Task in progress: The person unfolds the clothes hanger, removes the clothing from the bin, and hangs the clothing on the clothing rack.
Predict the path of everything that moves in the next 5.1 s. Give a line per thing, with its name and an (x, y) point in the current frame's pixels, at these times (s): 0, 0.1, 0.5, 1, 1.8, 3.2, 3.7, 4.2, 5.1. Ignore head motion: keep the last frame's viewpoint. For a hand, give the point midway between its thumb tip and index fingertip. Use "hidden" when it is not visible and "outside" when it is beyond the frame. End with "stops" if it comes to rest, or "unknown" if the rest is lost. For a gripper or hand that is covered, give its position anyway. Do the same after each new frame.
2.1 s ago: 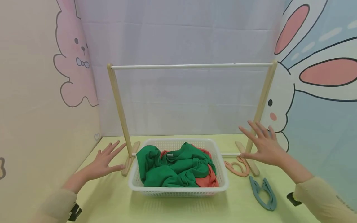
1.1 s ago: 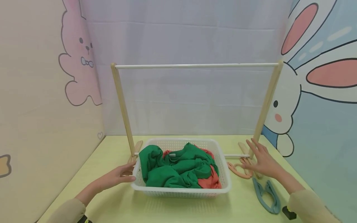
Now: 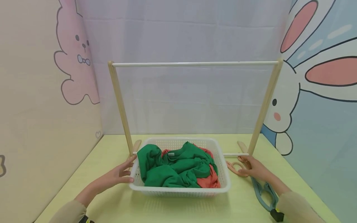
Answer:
peach folding clothes hanger: (243, 173) (243, 173) (242, 176) (242, 180) (242, 178) (242, 175) (243, 163) (243, 158) (242, 154)
right hand: (238, 165) (237, 167) (237, 171) (241, 167) (243, 163) (244, 153) (248, 144) (249, 139) (251, 134)

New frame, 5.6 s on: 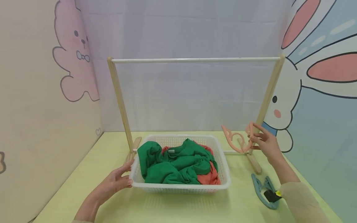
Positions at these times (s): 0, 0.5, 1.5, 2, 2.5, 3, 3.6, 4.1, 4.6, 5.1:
peach folding clothes hanger: (241, 149) (234, 149) (212, 150) (202, 155) (201, 154) (203, 153) (201, 151) (197, 151) (192, 152) (191, 154)
left hand: (131, 170) (131, 170) (131, 169) (131, 169) (131, 169) (131, 170) (115, 150) (143, 133) (167, 128) (176, 128)
right hand: (251, 129) (244, 130) (226, 132) (216, 133) (215, 132) (219, 131) (218, 130) (214, 129) (208, 130) (206, 131)

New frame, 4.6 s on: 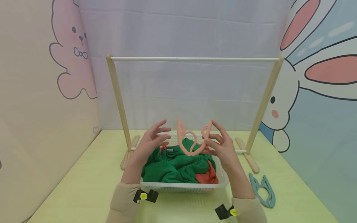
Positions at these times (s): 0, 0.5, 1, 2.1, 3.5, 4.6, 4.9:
peach folding clothes hanger: (191, 152) (190, 153) (189, 151) (187, 143) (187, 128) stops
left hand: (166, 128) (175, 127) (173, 127) (164, 124) (168, 137) stops
right hand: (207, 129) (205, 130) (207, 130) (212, 132) (213, 134) (207, 138) (207, 139)

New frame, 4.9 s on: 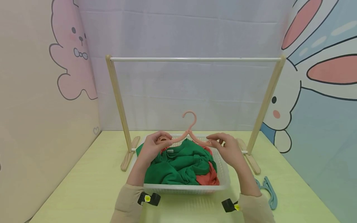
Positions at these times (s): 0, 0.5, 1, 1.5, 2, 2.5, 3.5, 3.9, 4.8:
right hand: (208, 140) (208, 140) (207, 141) (208, 141) (214, 140) (222, 137) (228, 132) (234, 133) (240, 137)

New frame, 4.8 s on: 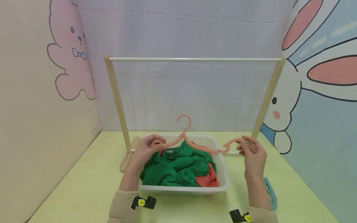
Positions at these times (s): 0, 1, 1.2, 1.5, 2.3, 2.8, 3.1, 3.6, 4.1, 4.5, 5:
peach folding clothes hanger: (184, 134) (183, 134) (183, 133) (181, 131) (181, 131) (184, 132) (186, 132) (188, 135) (188, 135) (189, 135) (191, 135)
left hand: (164, 143) (164, 143) (164, 142) (163, 141) (163, 142) (166, 142) (167, 143) (165, 143) (166, 144) (165, 142) (158, 134)
right hand: (240, 138) (239, 142) (240, 144) (239, 148) (234, 147) (222, 149) (220, 150) (222, 150) (222, 150) stops

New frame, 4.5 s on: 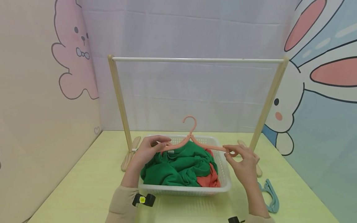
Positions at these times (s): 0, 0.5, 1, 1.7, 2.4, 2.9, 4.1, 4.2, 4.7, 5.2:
peach folding clothes hanger: (191, 134) (193, 135) (193, 136) (192, 136) (195, 133) (197, 131) (197, 127) (196, 127) (202, 126) (214, 119)
left hand: (167, 142) (159, 134) (160, 131) (155, 128) (150, 129) (148, 129) (150, 134) (150, 135) (156, 134) (157, 128)
right hand: (224, 150) (226, 150) (227, 151) (227, 152) (229, 151) (229, 150) (223, 148) (223, 147) (219, 143) (228, 137)

